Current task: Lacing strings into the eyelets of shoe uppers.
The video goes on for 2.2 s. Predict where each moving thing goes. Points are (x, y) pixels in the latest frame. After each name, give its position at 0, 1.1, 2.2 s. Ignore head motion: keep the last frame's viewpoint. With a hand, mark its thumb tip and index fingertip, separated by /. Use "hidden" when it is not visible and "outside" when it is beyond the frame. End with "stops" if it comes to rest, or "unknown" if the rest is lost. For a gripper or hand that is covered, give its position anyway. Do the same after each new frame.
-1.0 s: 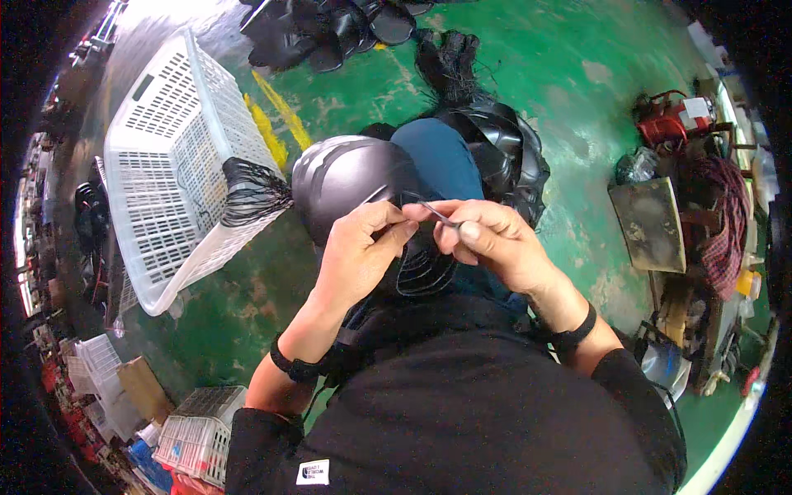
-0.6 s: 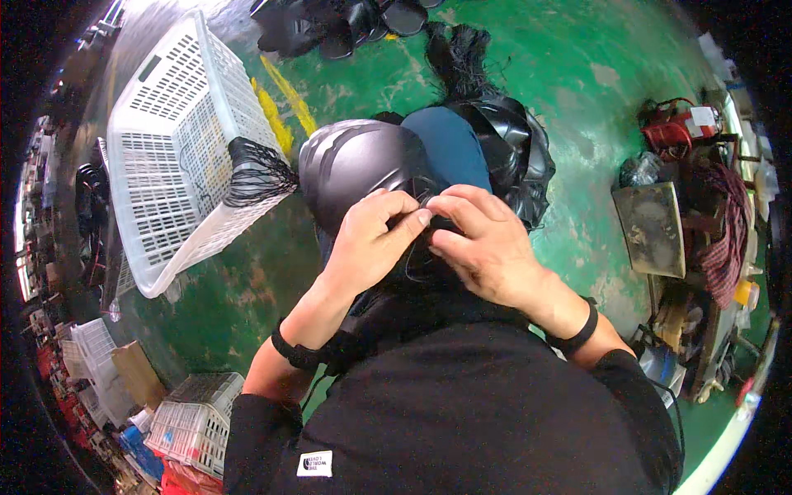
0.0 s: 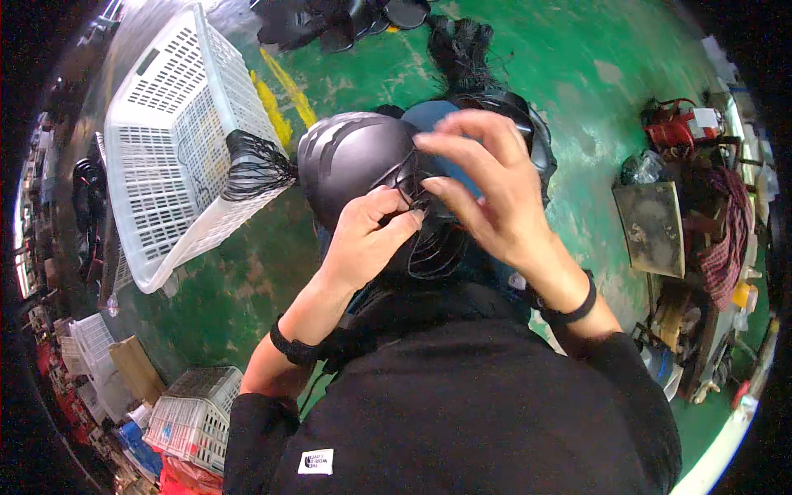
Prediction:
black leather shoe upper: (374, 176) (384, 175) (410, 192)
thin black shoelace: (423, 223) (436, 225) (447, 192)
left hand: (417, 215)/(417, 217) (421, 226)/(426, 215) (354, 239)/(352, 208)
right hand: (429, 185)/(428, 158) (447, 196)/(450, 203) (469, 246)/(492, 260)

